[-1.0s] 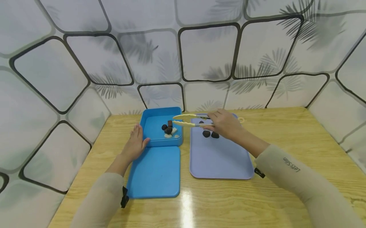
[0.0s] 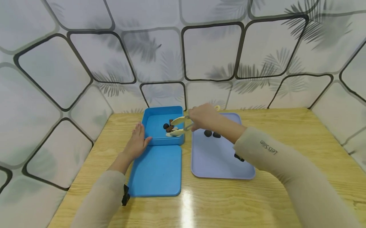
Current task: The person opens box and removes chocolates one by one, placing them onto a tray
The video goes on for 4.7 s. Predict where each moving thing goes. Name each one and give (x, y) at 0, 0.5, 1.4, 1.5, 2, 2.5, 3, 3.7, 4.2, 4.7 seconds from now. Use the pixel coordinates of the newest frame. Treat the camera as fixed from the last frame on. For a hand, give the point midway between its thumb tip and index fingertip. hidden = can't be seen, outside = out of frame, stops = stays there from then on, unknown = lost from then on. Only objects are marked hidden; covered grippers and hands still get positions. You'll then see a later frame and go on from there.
yellow-tipped metal tongs: (191, 122) (189, 124) (195, 125) (196, 125) (215, 127) (243, 130) (252, 138) (254, 133) (256, 129) (252, 129)
dark oval chocolate: (173, 130) (172, 130) (168, 125) (169, 126) (187, 126) (216, 125) (226, 135) (227, 131) (226, 128) (225, 126)
right hand: (194, 125) (194, 129) (199, 126) (201, 126) (220, 130) (248, 133) (258, 140) (260, 135) (261, 132) (256, 133)

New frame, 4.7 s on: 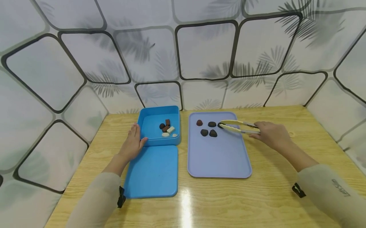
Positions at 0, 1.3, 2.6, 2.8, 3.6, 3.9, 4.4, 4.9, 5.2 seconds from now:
yellow-tipped metal tongs: (248, 128) (228, 132) (201, 117) (196, 116) (178, 118) (177, 122) stops
right hand: (251, 132) (231, 134) (205, 119) (199, 117) (180, 121) (178, 128) stops

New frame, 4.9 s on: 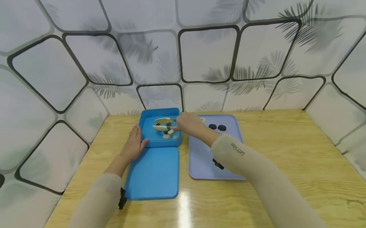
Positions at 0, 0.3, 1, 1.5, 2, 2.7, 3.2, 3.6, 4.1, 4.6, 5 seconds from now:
yellow-tipped metal tongs: (176, 124) (177, 125) (183, 131) (197, 135) (218, 139) (228, 144) (228, 141) (226, 133) (208, 118) (186, 114) (179, 114)
dark round chocolate: (158, 125) (158, 126) (158, 131) (171, 135) (190, 137) (203, 143) stops
right hand: (180, 131) (179, 128) (186, 132) (201, 137) (220, 141) (231, 146) (231, 143) (228, 135) (212, 121) (193, 114) (181, 114)

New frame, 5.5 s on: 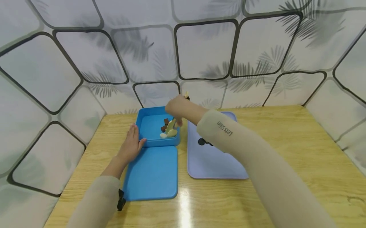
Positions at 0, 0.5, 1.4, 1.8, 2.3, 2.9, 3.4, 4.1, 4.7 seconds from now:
yellow-tipped metal tongs: (176, 118) (175, 116) (173, 118) (174, 119) (181, 106) (182, 115) (178, 123) (179, 126) (178, 128)
white oval chocolate: (174, 136) (174, 136) (169, 132) (166, 131) (162, 129) (162, 129) (162, 129) (163, 128) (155, 129)
white oval chocolate: (164, 135) (154, 127) stops
small brown chocolate: (164, 129) (161, 123) stops
right hand: (178, 122) (178, 118) (173, 120) (177, 122) (187, 113) (187, 119) (180, 128) (181, 131) (180, 128)

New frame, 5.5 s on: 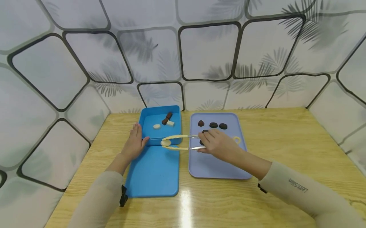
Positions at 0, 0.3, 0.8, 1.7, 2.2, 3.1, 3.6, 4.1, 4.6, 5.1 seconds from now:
yellow-tipped metal tongs: (197, 142) (207, 144) (227, 146) (243, 147) (242, 145) (224, 129) (208, 117) (198, 114) (189, 117) (178, 124)
white oval chocolate: (166, 142) (175, 143) (198, 142) (216, 143) stops
right hand: (198, 141) (210, 144) (231, 147) (247, 148) (244, 147) (226, 132) (211, 119) (202, 118) (192, 123) (179, 131)

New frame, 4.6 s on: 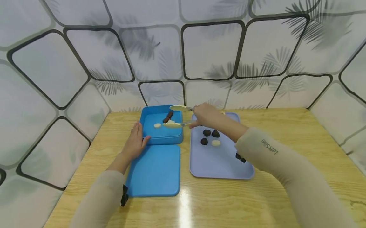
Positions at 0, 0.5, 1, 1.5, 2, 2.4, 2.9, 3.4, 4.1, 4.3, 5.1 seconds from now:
yellow-tipped metal tongs: (190, 117) (179, 123) (174, 123) (173, 126) (175, 126) (176, 126) (184, 135) (201, 145) (233, 145) (247, 139) (258, 136)
white oval chocolate: (157, 125) (157, 125) (157, 125) (157, 125) (158, 124) (154, 124) (155, 135) (170, 144) (203, 140) (218, 134) (231, 132)
right hand: (193, 123) (181, 130) (176, 130) (175, 132) (178, 131) (180, 128) (187, 136) (205, 145) (238, 148) (253, 144) (265, 142)

